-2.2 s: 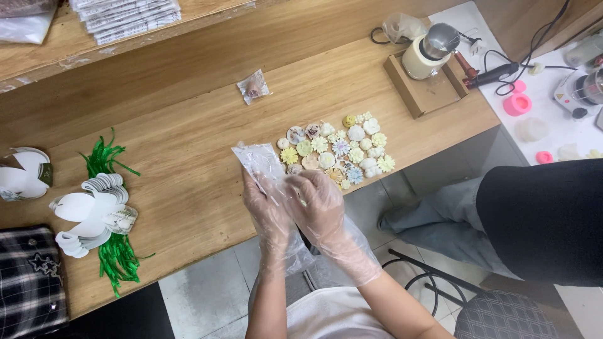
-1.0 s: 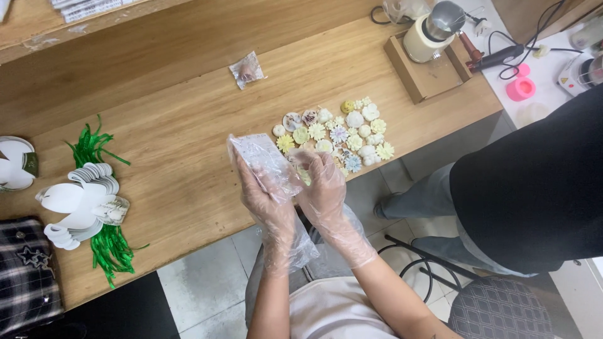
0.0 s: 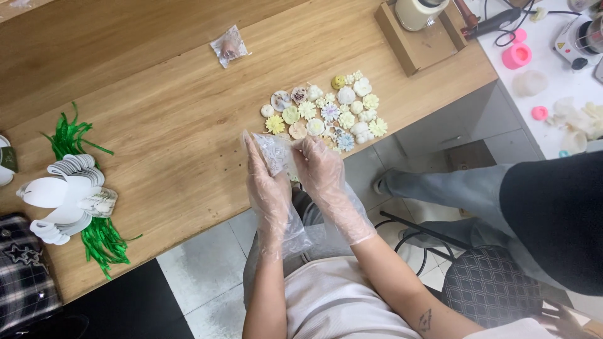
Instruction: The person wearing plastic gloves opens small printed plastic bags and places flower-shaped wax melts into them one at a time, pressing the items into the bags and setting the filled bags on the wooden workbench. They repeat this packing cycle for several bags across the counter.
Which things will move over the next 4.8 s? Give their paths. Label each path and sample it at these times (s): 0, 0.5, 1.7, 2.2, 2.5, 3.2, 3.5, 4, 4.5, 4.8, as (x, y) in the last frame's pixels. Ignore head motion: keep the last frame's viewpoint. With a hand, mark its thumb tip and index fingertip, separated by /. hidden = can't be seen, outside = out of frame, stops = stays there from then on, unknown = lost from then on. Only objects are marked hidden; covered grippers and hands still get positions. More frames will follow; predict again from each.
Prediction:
small printed plastic bag: (275, 153) (286, 152) (283, 171) (282, 173) (285, 173) (265, 177) (256, 176) (253, 179) (260, 170) (259, 156)
left hand: (276, 157)/(243, 134) (285, 164)/(251, 138) (263, 154)/(274, 142) (258, 153)/(273, 151) (262, 158)/(281, 154) (247, 162)/(258, 159) (234, 161)/(259, 158) (230, 166)/(255, 163) (236, 157)/(266, 155) (234, 142)/(264, 141)
right hand: (295, 151)/(297, 149) (304, 152)/(307, 149) (295, 168)/(302, 165) (294, 174)/(295, 164) (301, 165)/(302, 159) (312, 167)/(312, 144) (338, 152)/(336, 138) (357, 84)/(359, 83) (345, 75)/(347, 78) (338, 76)/(342, 73)

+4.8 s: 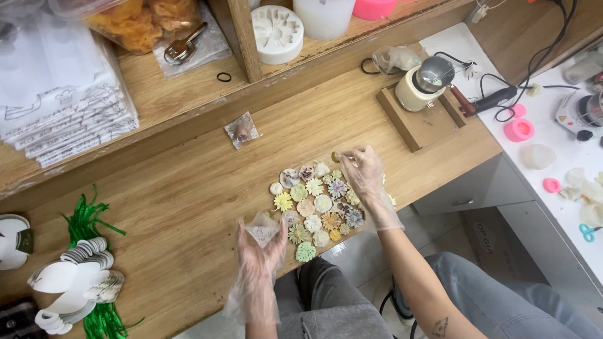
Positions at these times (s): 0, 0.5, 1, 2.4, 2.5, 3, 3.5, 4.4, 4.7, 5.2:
small printed plastic bag: (262, 232) (277, 242) (271, 252) (267, 245) (258, 253) (252, 268) (267, 258) (277, 263) (272, 260) (284, 250)
olive-yellow flower wax melt: (337, 156) (287, 255) (273, 247) (261, 233) (252, 242) (244, 257) (260, 246) (276, 244) (271, 244) (285, 236)
left hand: (237, 221)/(268, 215) (248, 219)/(264, 206) (244, 228)/(271, 209) (235, 230)/(259, 214) (223, 239)/(246, 224) (213, 269)/(232, 235) (226, 245)/(255, 225) (243, 242)/(265, 228) (237, 239)/(261, 228) (249, 233)/(276, 219)
right hand: (338, 157)/(342, 154) (288, 271)/(283, 263) (273, 266)/(272, 256) (289, 279)/(283, 269) (283, 287)/(275, 278) (274, 289)/(270, 265) (263, 288)/(265, 272) (279, 291)/(273, 277) (288, 282)/(303, 266) (305, 261)/(314, 228)

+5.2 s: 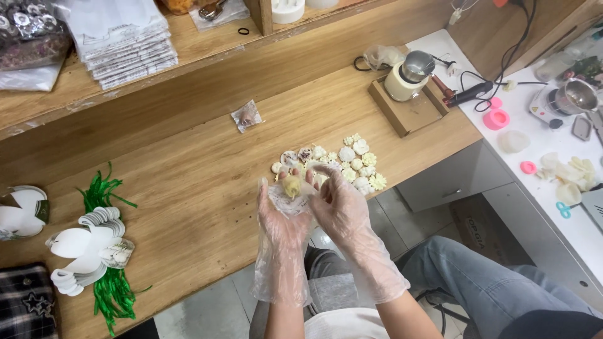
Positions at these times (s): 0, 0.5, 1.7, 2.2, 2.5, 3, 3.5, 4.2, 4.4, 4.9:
small printed plastic bag: (291, 193) (309, 188) (299, 181) (300, 183) (300, 186) (305, 187) (304, 185) (254, 189) (258, 184) (250, 191)
olive-yellow flower wax melt: (291, 186) (318, 188) hidden hidden hidden hidden hidden hidden hidden hidden
left hand: (260, 184)/(283, 172) (327, 217)/(299, 171) (303, 191)/(304, 178) (312, 196)/(307, 181) (310, 196)/(306, 182) (311, 196)/(308, 181) (314, 202)/(312, 188) (261, 190)/(259, 180) (263, 186)/(261, 180) (256, 193)/(255, 179)
right hand: (311, 197)/(318, 167) (323, 172)/(322, 151) (337, 167)/(335, 154) (328, 182)/(332, 156) (328, 182)/(334, 171) (334, 177)/(338, 171) (333, 171)/(343, 175) (357, 204)/(351, 203) (350, 215)/(350, 217) (421, 166)/(407, 157)

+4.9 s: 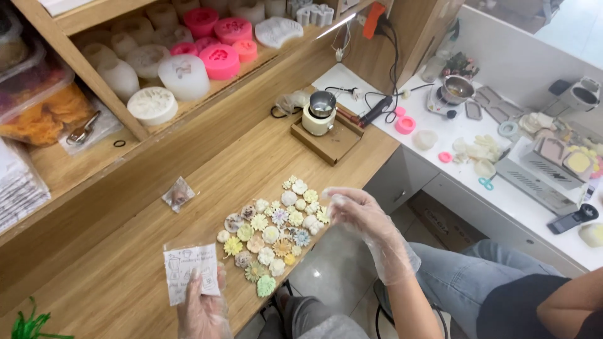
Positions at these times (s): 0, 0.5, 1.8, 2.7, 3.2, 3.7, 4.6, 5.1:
small printed plastic bag: (191, 272) (194, 270) (180, 277) (122, 315) (133, 315) (190, 260) (215, 251) (215, 251)
left hand: (198, 272)/(196, 257) (199, 271)/(198, 262) (183, 277)/(183, 267) (129, 309)/(139, 294) (135, 311)/(141, 301) (192, 260)/(194, 258) (218, 251)/(220, 242) (218, 254)/(219, 246)
right hand: (340, 200)/(328, 193) (317, 239)/(317, 241) (340, 211)/(336, 200) (333, 196)/(324, 183) (364, 192)/(356, 181) (300, 193)/(294, 183) (288, 219)/(281, 210) (311, 206)/(303, 198)

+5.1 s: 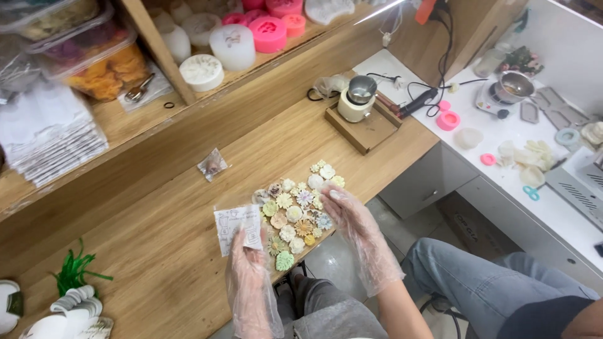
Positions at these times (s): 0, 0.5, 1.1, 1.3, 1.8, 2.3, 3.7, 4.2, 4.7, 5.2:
small printed plastic bag: (238, 228) (246, 230) (250, 231) (255, 231) (260, 231) (271, 225) (274, 251) (266, 249) (279, 223) (267, 230)
left hand: (241, 231)/(242, 223) (247, 230)/(250, 224) (251, 228)/(250, 223) (257, 228)/(255, 221) (260, 230)/(261, 223) (247, 235)/(252, 226) (248, 238)/(263, 239) (248, 244)/(252, 235) (234, 243)/(240, 233) (282, 243)/(271, 224)
right hand: (337, 195)/(329, 187) (418, 172)/(413, 167) (359, 185)/(350, 182) (320, 205)/(313, 199) (277, 225)/(278, 218) (288, 211)/(290, 210) (292, 228)/(287, 232) (287, 210)/(283, 203) (285, 219)/(285, 218) (282, 219)/(281, 213)

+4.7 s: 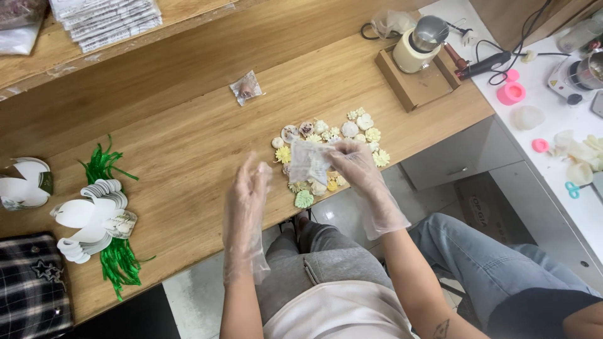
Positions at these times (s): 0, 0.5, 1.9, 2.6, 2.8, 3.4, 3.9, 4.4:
small printed plastic bag: (310, 162) (296, 167) (309, 181) (325, 195) (328, 193) (329, 203) (333, 206) (332, 209)
olive-yellow flower wax melt: hidden (300, 173) (312, 186) (326, 199) (329, 196) (329, 204) (334, 207) (332, 209)
left hand: (265, 171)/(270, 164) (310, 182)/(300, 162) (314, 196)/(323, 202) (323, 215)/(327, 213) (322, 209)/(326, 208) (308, 214)/(313, 213) (292, 212)/(295, 209) (286, 210)/(288, 208)
right hand: (319, 158)/(317, 159) (321, 155)/(318, 149) (331, 179)/(326, 187) (335, 190)/(322, 192) (341, 187)/(325, 192) (339, 188)/(328, 195) (339, 202)/(329, 199) (335, 214)/(327, 205)

